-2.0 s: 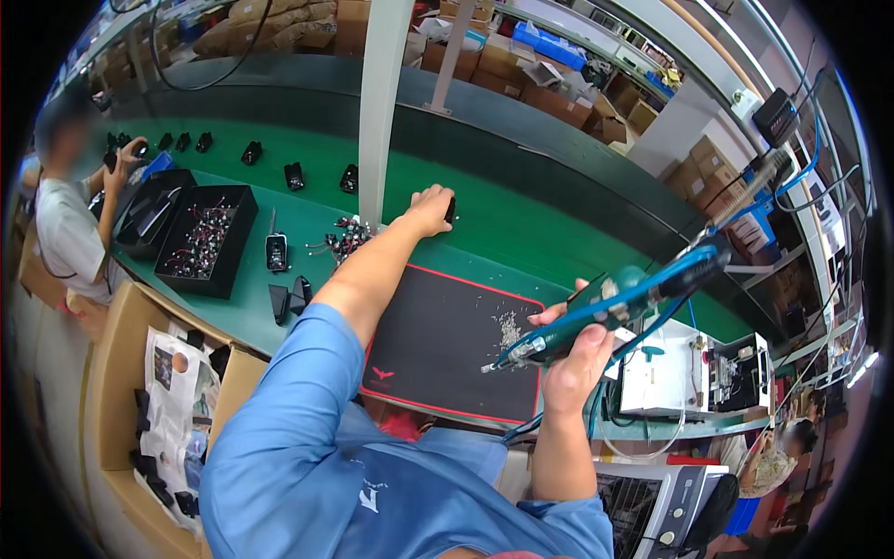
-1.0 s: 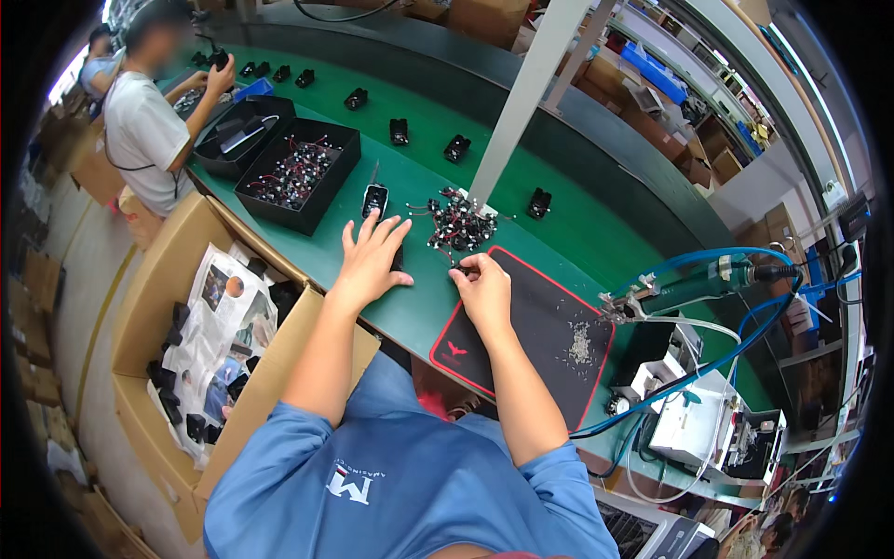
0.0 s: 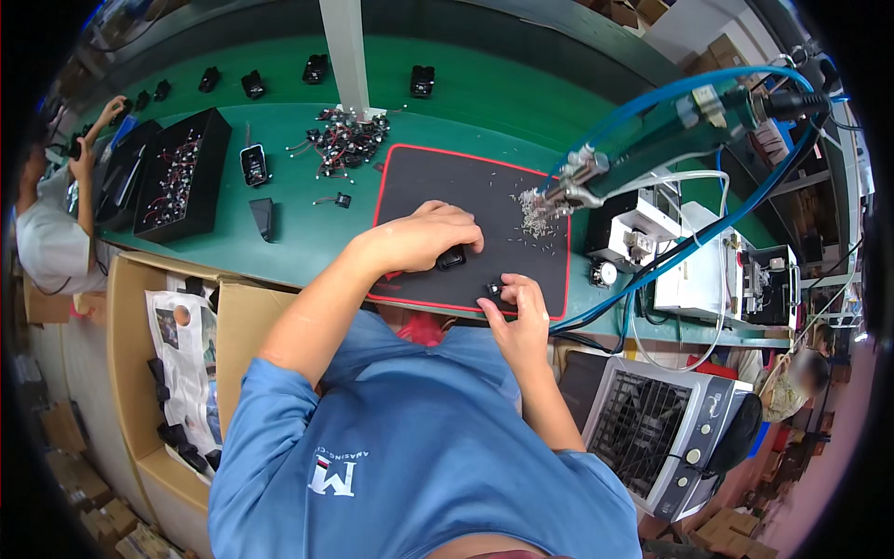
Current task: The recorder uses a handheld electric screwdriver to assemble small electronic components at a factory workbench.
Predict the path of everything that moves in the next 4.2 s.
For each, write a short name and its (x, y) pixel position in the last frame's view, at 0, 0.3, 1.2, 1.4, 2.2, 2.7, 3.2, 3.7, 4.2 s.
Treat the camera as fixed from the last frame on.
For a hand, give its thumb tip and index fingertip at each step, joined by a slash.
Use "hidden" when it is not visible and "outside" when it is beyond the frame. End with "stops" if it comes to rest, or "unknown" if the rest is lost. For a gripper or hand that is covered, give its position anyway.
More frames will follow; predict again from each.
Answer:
green electric screwdriver: (670, 137) (670, 137) (670, 137) (670, 137) (640, 99) (626, 146) (682, 148) (675, 149) (652, 139)
black plastic housing: (448, 254) (451, 247) (459, 265) (461, 265) (460, 256) (463, 254) (469, 264) stops
small wired black module: (494, 289) (504, 298) (464, 273) (466, 271) (460, 265) (462, 263) hidden hidden hidden
left hand: (437, 248)/(470, 246) (452, 294)/(455, 224) (459, 298)/(473, 243) (460, 299)/(475, 244) (468, 290)/(458, 260) (469, 298)/(466, 246) (581, 246)/(602, 193) (591, 245)/(601, 205) (583, 241)/(591, 202)
right hand: (482, 302)/(500, 295) (483, 301)/(501, 279) (465, 283)/(469, 276) (466, 283)/(469, 273) (689, 93)/(626, 65) (693, 185)/(583, 105) (532, 266)/(559, 252) (523, 244)/(538, 238) (520, 239)/(533, 235)

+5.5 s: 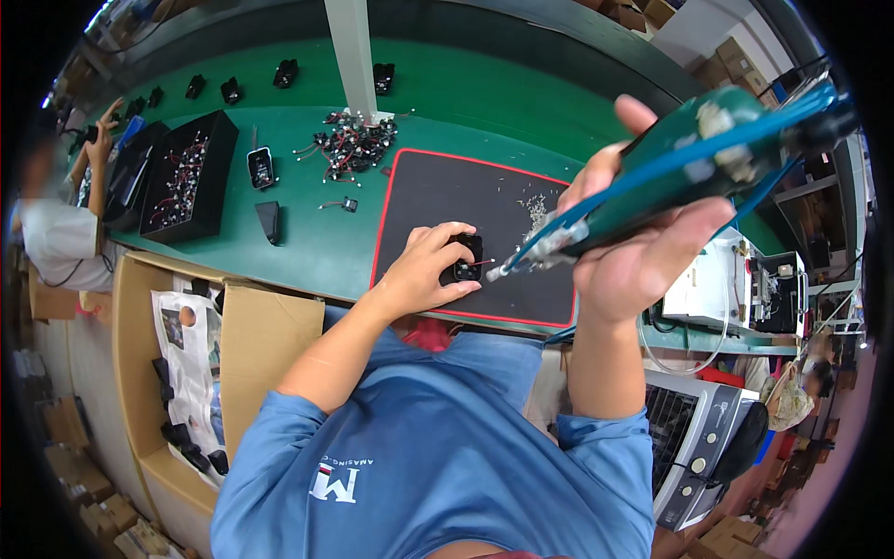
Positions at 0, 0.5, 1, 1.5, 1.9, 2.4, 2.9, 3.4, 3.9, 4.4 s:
green electric screwdriver: (664, 175) (670, 174) (605, 197) (592, 204) (627, 175) (582, 188) (564, 190) (658, 202) (697, 154) (697, 154)
black plastic housing: (464, 259) (464, 255) (463, 255) (465, 254) (466, 261) (461, 264) (460, 259) (459, 90) (397, 75) (397, 75)
small wired black module: (349, 204) (349, 204) (349, 204) (349, 204) (349, 204) (349, 204) (349, 204) (349, 204) (349, 204) (374, 232)
left hand: (471, 290)/(469, 258) (476, 288)/(464, 264) (476, 289)/(465, 265) (475, 292)/(467, 261) (474, 294)/(472, 240) (474, 296)/(473, 241) (471, 294)/(471, 238) (453, 122)/(463, 73) (351, 124)/(356, 96) (300, 246)/(273, 194)
right hand: (741, 224)/(614, 112) (752, 240)/(608, 109) (662, 243)/(549, 155) (639, 246)/(536, 169) (696, 240)/(559, 126) (631, 235)/(522, 153) (600, 230)/(505, 158) (694, 233)/(653, 153) (414, 260)/(421, 240) (376, 239)/(374, 219)

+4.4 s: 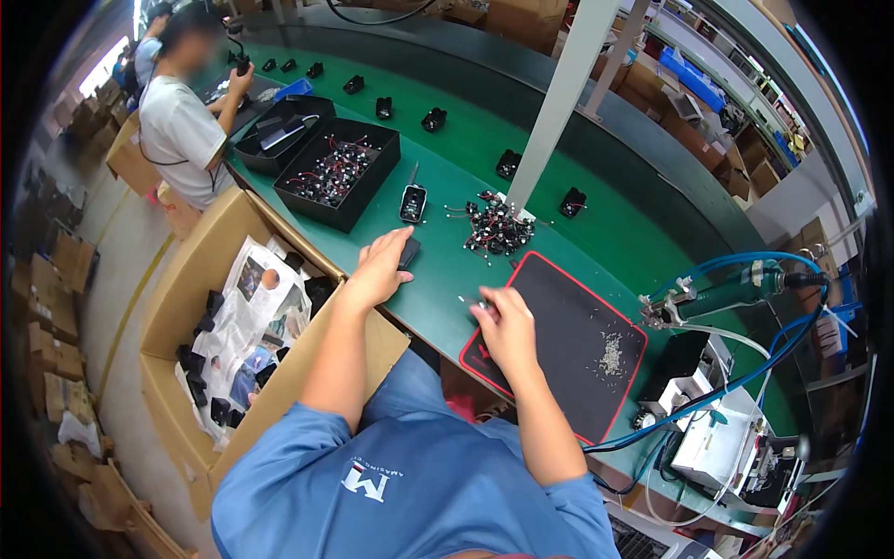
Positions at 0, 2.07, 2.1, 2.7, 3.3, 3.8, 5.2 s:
green electric screwdriver: (726, 293) (726, 293) (745, 335) (656, 362) (716, 375) (653, 346) (740, 331)
black plastic housing: (408, 253) (534, 358) (534, 357) (533, 355) (535, 361) (531, 362) (579, 207)
small wired black module: (485, 305) (529, 364) (529, 363) hidden hidden hidden hidden
left hand: (406, 281)/(407, 225) (523, 391)/(530, 359) (523, 390)/(528, 360) (523, 394)/(527, 364) (521, 395)/(535, 353) (523, 398)/(543, 348) (560, 240)/(573, 222)
right hand: (478, 309)/(484, 293) (721, 364)/(749, 346) (741, 354)/(749, 322) (683, 402)/(629, 312) (750, 435)/(695, 298) (677, 391)/(625, 301) (535, 357)/(540, 344)

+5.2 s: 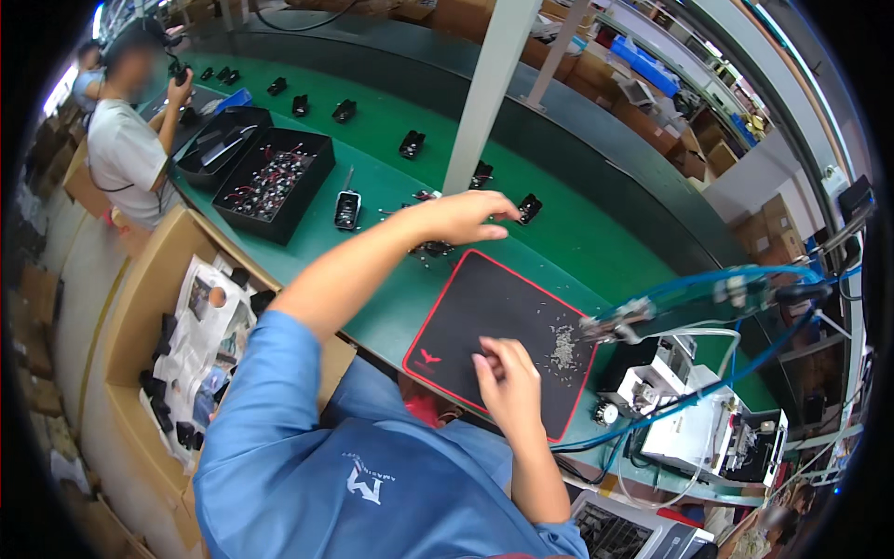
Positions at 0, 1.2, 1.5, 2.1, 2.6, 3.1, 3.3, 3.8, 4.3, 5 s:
black plastic housing: hidden hidden hidden (212, 283) (385, 279) (458, 351) (487, 378) (495, 383) stops
black plastic housing: hidden hidden hidden (210, 301) (333, 294) stops
small wired black module: hidden (466, 317) (472, 353) (471, 368) (491, 384) (510, 399) (512, 402) (524, 413) (494, 395) (493, 386)
small wired black module: hidden hidden hidden (473, 363) (478, 335) stops
left hand: (497, 239)/(510, 218) (193, 330)/(171, 314) (174, 342)/(165, 325) (217, 291)/(215, 266) (390, 297)/(409, 277) (491, 386)/(502, 362) (478, 403)/(501, 372) (489, 412)/(523, 378) (488, 409)/(524, 370) (488, 408)/(507, 374)
right hand: (479, 361)/(483, 347) (452, 324)/(458, 305) (461, 355)/(466, 346) (461, 366)/(471, 353) (493, 385)/(504, 369) (506, 405)/(517, 391) (505, 405)/(516, 393) (513, 410)/(520, 403) (493, 405)/(498, 400) (556, 392)/(578, 373)

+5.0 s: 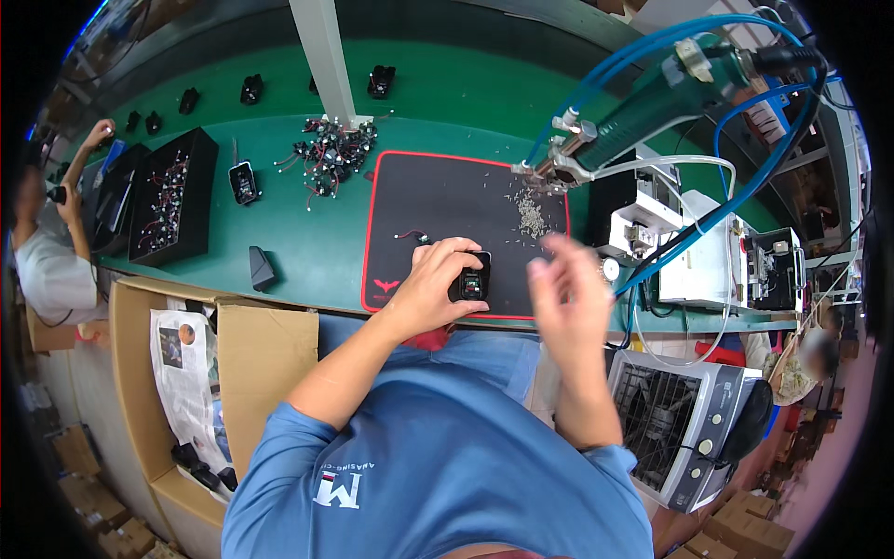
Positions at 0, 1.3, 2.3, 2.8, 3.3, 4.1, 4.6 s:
green electric screwdriver: (654, 109) (609, 217) (645, 191) (584, 207) (663, 167) (643, 118) (643, 118)
black plastic housing: (472, 277) (471, 272) (471, 279) (469, 281) (475, 283) (384, 82) (384, 82)
small wired black module: (422, 238) (422, 238) (422, 238) (422, 238) (422, 238) (422, 238) (470, 275)
left hand: (478, 309)/(481, 265) (489, 305)/(471, 282) (483, 311)/(480, 253) (485, 311)/(479, 255) (482, 313)/(484, 250) (358, 131)/(351, 92) (292, 290)/(264, 240)
right hand: (539, 268)/(554, 238) (667, 274)/(551, 178) (717, 265)/(575, 136) (632, 260)/(528, 173) (739, 229)/(619, 107) (430, 259)/(443, 237) (471, 280)/(475, 262)

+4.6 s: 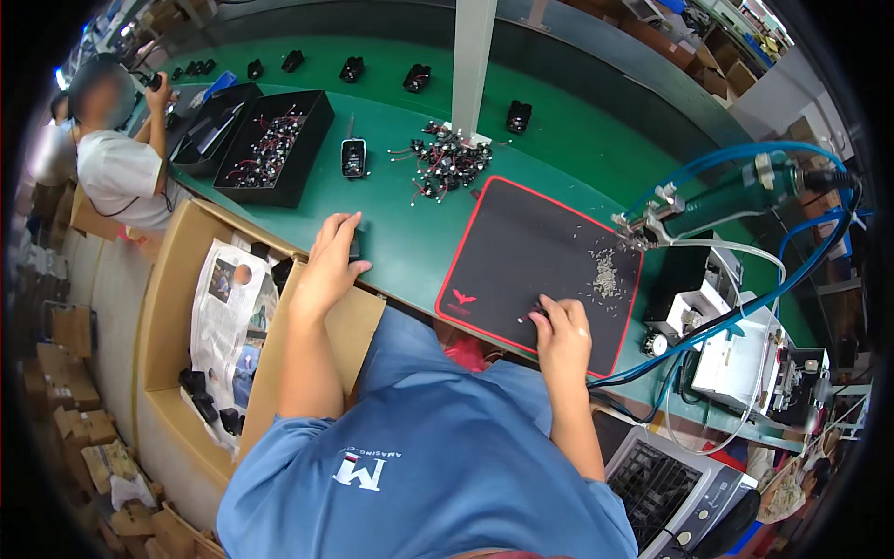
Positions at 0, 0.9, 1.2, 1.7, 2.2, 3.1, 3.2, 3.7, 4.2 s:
green electric screwdriver: (719, 200) (719, 200) (719, 200) (719, 200) (719, 200) (719, 200) (719, 200) (697, 263) (660, 282)
black plastic housing: (353, 247) (483, 277) (529, 288) (523, 292) (538, 300) (527, 300) stops
small wired black module: (541, 310) (547, 337) (547, 336) (544, 332) (536, 319) (522, 307) (522, 307) hidden hidden
left hand: (366, 270)/(357, 214) (494, 297)/(536, 296) (486, 296)/(513, 297) (507, 306)/(522, 259) (515, 323)/(545, 274) (521, 327)/(538, 287) (521, 327)/(532, 292) (523, 333)/(523, 303) (527, 334)/(521, 308)
right hand: (536, 316)/(545, 300) (537, 346)/(545, 334) (541, 341)/(543, 334) (538, 338)/(543, 336) (533, 327)/(540, 326) (562, 309)/(569, 298) (637, 282)/(666, 268) (751, 315)/(666, 209) (695, 336)/(626, 231)

